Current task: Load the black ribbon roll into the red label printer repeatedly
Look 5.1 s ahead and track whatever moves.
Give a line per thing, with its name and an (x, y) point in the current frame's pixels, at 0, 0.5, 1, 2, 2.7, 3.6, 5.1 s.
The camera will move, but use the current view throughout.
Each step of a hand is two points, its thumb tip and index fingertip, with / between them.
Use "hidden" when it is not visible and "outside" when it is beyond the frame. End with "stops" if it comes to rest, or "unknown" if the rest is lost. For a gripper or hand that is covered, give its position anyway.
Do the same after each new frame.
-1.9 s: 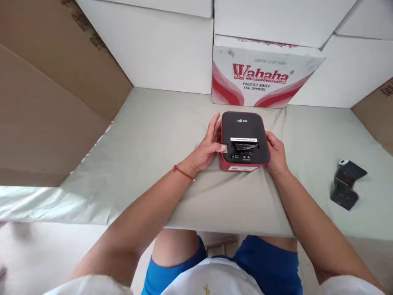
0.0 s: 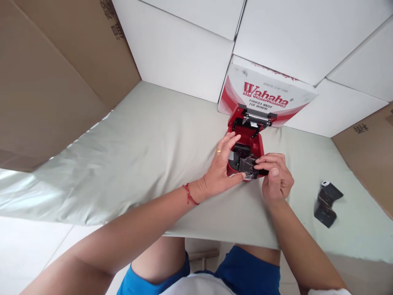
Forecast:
black ribbon roll: (246, 161) (247, 161) (248, 165) (244, 162) (244, 164) (242, 156) (275, 182)
left hand: (247, 178)/(241, 136) (248, 176)/(239, 136) (247, 177)/(239, 136) (231, 155)/(229, 126) (226, 156)/(223, 121) (231, 152)/(228, 128) (228, 141)/(227, 134)
right hand: (271, 169)/(252, 169) (281, 113)/(271, 114) (280, 148)/(259, 147) (253, 182)/(246, 168) (256, 178)/(247, 171) (253, 168)/(248, 164) (323, 191)/(325, 184)

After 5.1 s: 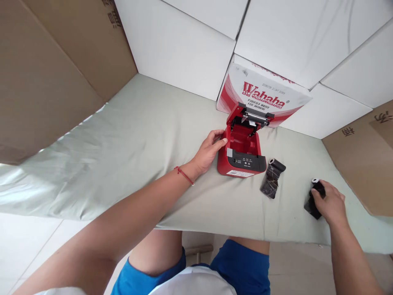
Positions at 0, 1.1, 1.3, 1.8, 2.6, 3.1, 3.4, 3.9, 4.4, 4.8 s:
black ribbon roll: (316, 197) (246, 151) (243, 145) (242, 150) (248, 159) (247, 160) (243, 161) (245, 161) (242, 154) (242, 151)
left hand: (227, 139)/(225, 133) (237, 167)/(236, 139) (250, 181)/(251, 166) (245, 169)/(250, 170) (245, 170)/(249, 172) (244, 173)/(252, 174) (228, 151)/(227, 134) (227, 151)/(219, 120) (229, 151)/(224, 122) (228, 150)/(226, 126)
right hand: (313, 188)/(314, 182) (245, 143)/(239, 134) (243, 141)/(237, 133) (281, 107)/(279, 100) (258, 155)/(248, 151) (256, 156)/(247, 150) (255, 161)/(245, 156) (256, 171)/(245, 165) (260, 159)/(249, 163) (242, 142)/(236, 140)

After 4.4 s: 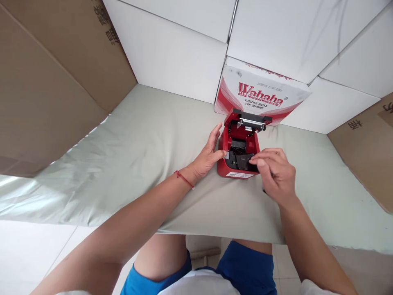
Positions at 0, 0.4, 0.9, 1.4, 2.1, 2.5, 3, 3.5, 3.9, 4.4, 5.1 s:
black ribbon roll: (266, 183) (266, 183) (266, 183) (266, 183) (271, 158) (264, 147) (239, 147) (240, 149) (241, 147) (237, 156) (238, 153)
black ribbon roll: (240, 155) (242, 152) (244, 146) (255, 163) (281, 204) stops
left hand: (228, 152)/(222, 123) (227, 151)/(225, 127) (227, 151)/(227, 128) (227, 150)/(227, 128) (228, 150)/(227, 129) (227, 151)/(227, 128) (228, 151)/(227, 128) (228, 150)/(228, 129) (227, 151)/(228, 128) (226, 150)/(226, 133) (245, 179)/(251, 171)
right hand: (258, 160)/(248, 164) (242, 143)/(236, 141) (244, 146)/(244, 141) unknown

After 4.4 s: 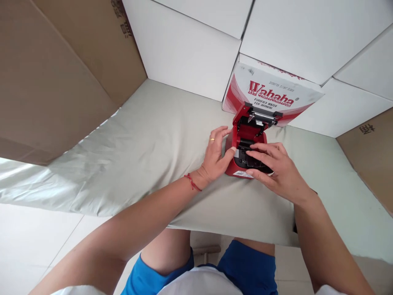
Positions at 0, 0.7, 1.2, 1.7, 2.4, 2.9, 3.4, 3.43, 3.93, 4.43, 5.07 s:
black ribbon roll: (249, 155) (250, 153) (249, 153) (252, 158) (253, 161) (253, 162) (252, 155) (252, 155) (251, 151) (273, 151) (276, 191)
left hand: (235, 149)/(235, 132) (254, 178)/(261, 171) (255, 177)/(263, 171) (253, 175)/(263, 172) (235, 153)/(237, 131) (233, 154)/(228, 120) (236, 153)/(236, 124) (236, 153)/(236, 125) (236, 152)/(235, 126) stops
right hand: (248, 169)/(245, 154) (261, 180)/(256, 176) (286, 112)/(281, 101) (266, 150)/(259, 156) (266, 164)/(257, 159) (266, 175)/(258, 167) (269, 153)/(262, 162) (267, 149)/(261, 157) (255, 148)/(249, 147) (283, 148)/(282, 142) (316, 188)/(314, 188)

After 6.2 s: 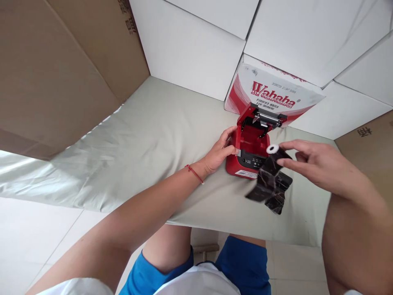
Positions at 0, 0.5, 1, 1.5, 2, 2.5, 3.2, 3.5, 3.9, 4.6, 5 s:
black ribbon roll: (274, 166) (254, 156) (253, 154) (253, 157) (254, 159) (255, 163) (256, 164) (253, 157) (253, 150) (306, 172) (290, 205)
left hand: (238, 152)/(240, 128) (239, 152)/(239, 128) (241, 156)/(241, 133) (251, 179)/(260, 178) (251, 176)/(262, 173) (238, 149)/(233, 129) (238, 153)/(236, 124) (240, 153)/(239, 131) (241, 147)/(237, 131) stops
right hand: (274, 157)/(272, 152) (254, 147)/(246, 141) (278, 118)/(272, 123) (281, 123)/(266, 133) (262, 157)/(254, 151) (265, 171)/(257, 164) (269, 176)/(260, 172) (273, 161)/(266, 171) (253, 146)/(247, 143) (308, 172)/(308, 170) (286, 177)/(282, 174)

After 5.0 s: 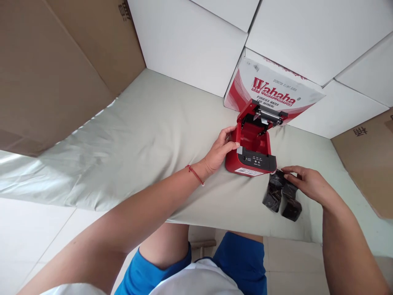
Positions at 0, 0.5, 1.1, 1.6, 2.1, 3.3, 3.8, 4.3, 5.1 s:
black ribbon roll: (276, 187) (290, 177) (254, 153) (251, 150) (257, 157) (259, 161) (253, 153) (266, 146) (268, 196)
black ribbon roll: (290, 202) (290, 202) (290, 202) (290, 202) (290, 202) (290, 202) (290, 202) (290, 202) (290, 187)
left hand: (240, 143)/(237, 129) (241, 143)/(237, 129) (241, 143)/(237, 129) (256, 176)/(264, 166) (258, 172)/(262, 175) (235, 151)/(232, 121) (238, 150)/(238, 128) stops
right hand: (284, 175)/(280, 172) (291, 166)/(289, 155) (252, 146)/(246, 141) (303, 102)/(292, 103) (268, 144)/(259, 147) (268, 182)/(260, 171) (270, 138)/(264, 143) (265, 147)/(261, 140) (294, 180)/(292, 175)

